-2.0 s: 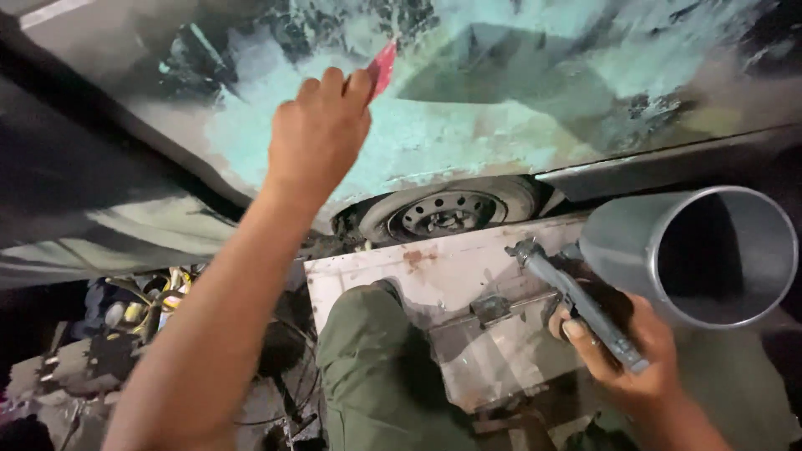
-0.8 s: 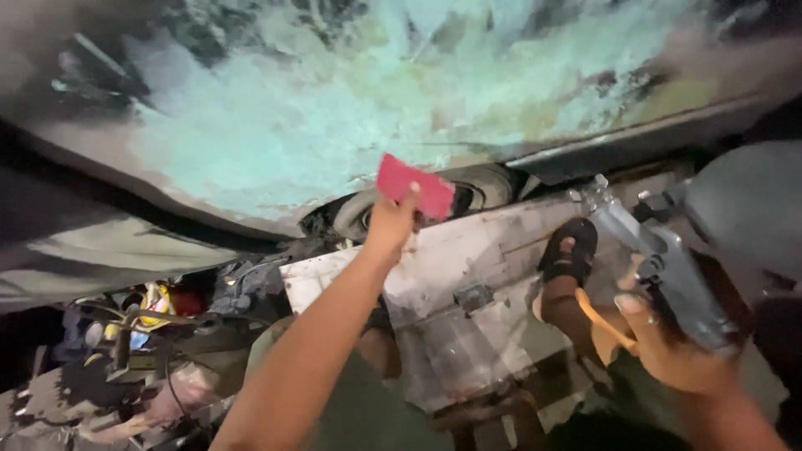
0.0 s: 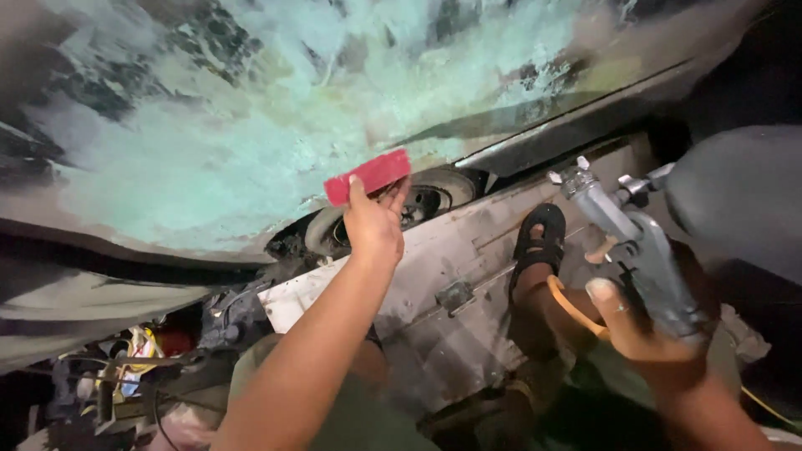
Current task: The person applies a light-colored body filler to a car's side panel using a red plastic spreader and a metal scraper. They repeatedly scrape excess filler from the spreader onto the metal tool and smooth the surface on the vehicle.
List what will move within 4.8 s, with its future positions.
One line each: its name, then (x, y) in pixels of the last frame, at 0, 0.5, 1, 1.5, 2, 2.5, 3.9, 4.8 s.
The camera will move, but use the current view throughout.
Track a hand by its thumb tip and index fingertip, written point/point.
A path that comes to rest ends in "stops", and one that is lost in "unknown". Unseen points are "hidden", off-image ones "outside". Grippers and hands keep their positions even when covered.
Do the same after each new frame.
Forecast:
red plastic spreader: (367, 177) (253, 116) (293, 188) (341, 184) (418, 125) (466, 176) (539, 88) (252, 211)
gray spray gun with metal cup: (658, 232) (594, 243) (432, 183) (582, 146) (709, 163) (726, 160) (714, 158) (456, 135)
left hand: (350, 175)/(363, 170) (249, 132)/(251, 113) (282, 193)/(290, 194) (328, 186)/(332, 200) (411, 118)/(429, 116) (462, 167)/(465, 177) (541, 91)/(548, 104) (252, 221)/(261, 220)
right hand: (601, 277)/(612, 251) (551, 280)/(554, 263) (388, 237)/(408, 225) (520, 196)/(554, 141) (644, 189)/(682, 155) (641, 186)/(668, 176) (641, 195)/(647, 212) (406, 208)/(431, 192)

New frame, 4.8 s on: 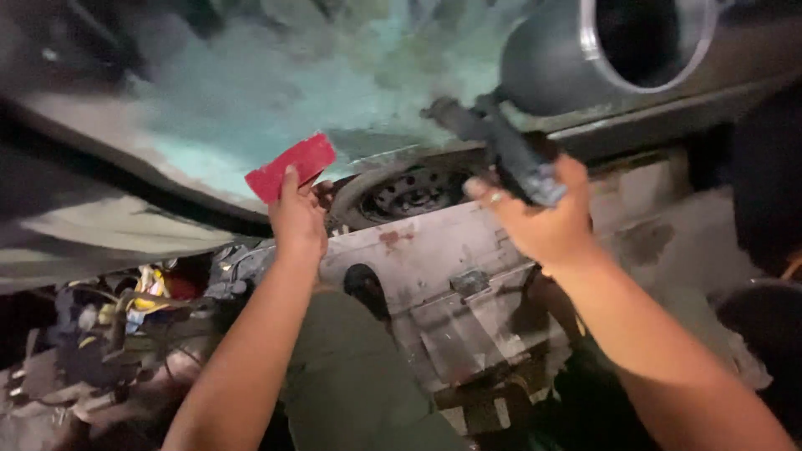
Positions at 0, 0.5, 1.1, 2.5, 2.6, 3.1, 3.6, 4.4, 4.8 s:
red plastic spreader: (291, 167) (137, 169) (258, 97) (391, 89) (438, 79) (303, 84) (260, 196) (264, 61) (315, 123)
gray spray gun with metal cup: (533, 110) (390, 140) (432, 138) (590, 107) (589, 109) (573, 109) (561, 123) (572, 184) (574, 190)
left hand: (291, 176)/(297, 177) (142, 171)/(159, 179) (257, 130)/(265, 130) (393, 96)/(386, 144) (439, 82)/(418, 131) (301, 94)/(288, 115) (249, 195)/(267, 201) (208, 62)/(251, 52) (305, 126)/(309, 120)
right hand: (466, 179)/(494, 166) (351, 221)/(372, 185) (397, 220)/(421, 202) (521, 182)/(541, 148) (519, 188)/(538, 167) (516, 180)/(541, 152) (505, 187)/(524, 168) (520, 239)/(536, 225) (524, 240)/(559, 181)

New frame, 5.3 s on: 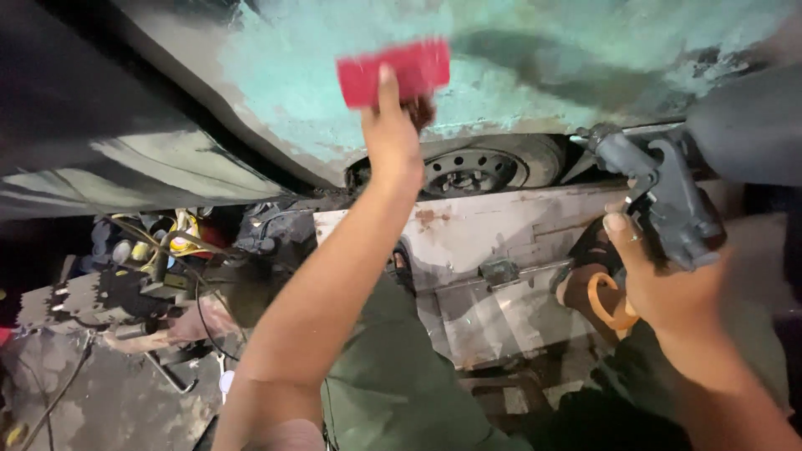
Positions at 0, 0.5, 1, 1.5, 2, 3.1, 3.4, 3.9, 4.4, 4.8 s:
red plastic spreader: (393, 73) (429, 43) (451, 108) (488, 106) (457, 108) (569, 84) (491, 107) (382, 129) (324, 138) (340, 138)
gray spray gun with metal cup: (679, 169) (681, 173) (718, 200) (800, 177) outside outside outside (716, 66) (528, 103) (557, 89)
left hand: (384, 71)/(408, 83) (431, 33)/(451, 46) (445, 102)/(437, 122) (481, 104)/(493, 110) (467, 94)/(472, 100) (565, 83)/(581, 94) (487, 107)/(504, 112) (380, 128)/(384, 139) (319, 141)/(337, 152) (335, 137)/(345, 156)
right hand: (615, 211)/(628, 194) (611, 223)/(631, 209) (643, 237)/(681, 194) (717, 207)/(782, 158) (796, 197)/outside outside outside (582, 135)/(628, 133) (461, 181)/(498, 155) (491, 168)/(524, 145)

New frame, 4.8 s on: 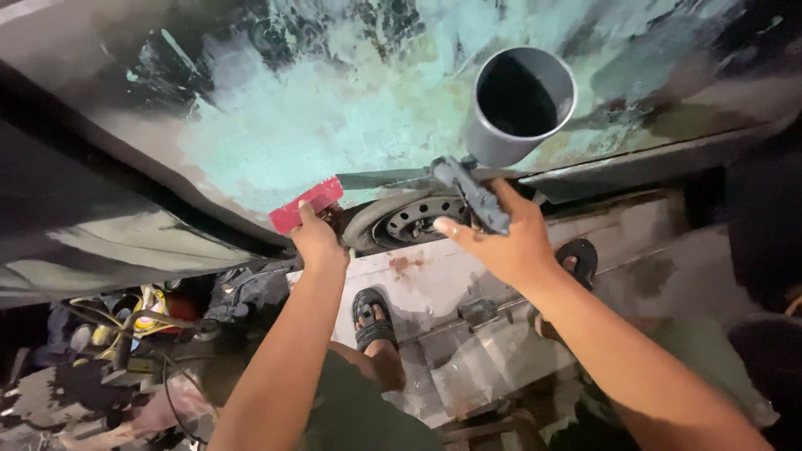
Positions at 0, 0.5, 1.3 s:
red plastic spreader: (306, 204) (319, 195) (498, 138)
gray spray gun with metal cup: (493, 150) (581, 101) (789, 82)
left hand: (300, 205)/(312, 220) (317, 194)/(334, 202) (496, 138)/(507, 149)
right hand: (446, 223)/(473, 199) (511, 168)/(551, 162) (694, 130)/(725, 137)

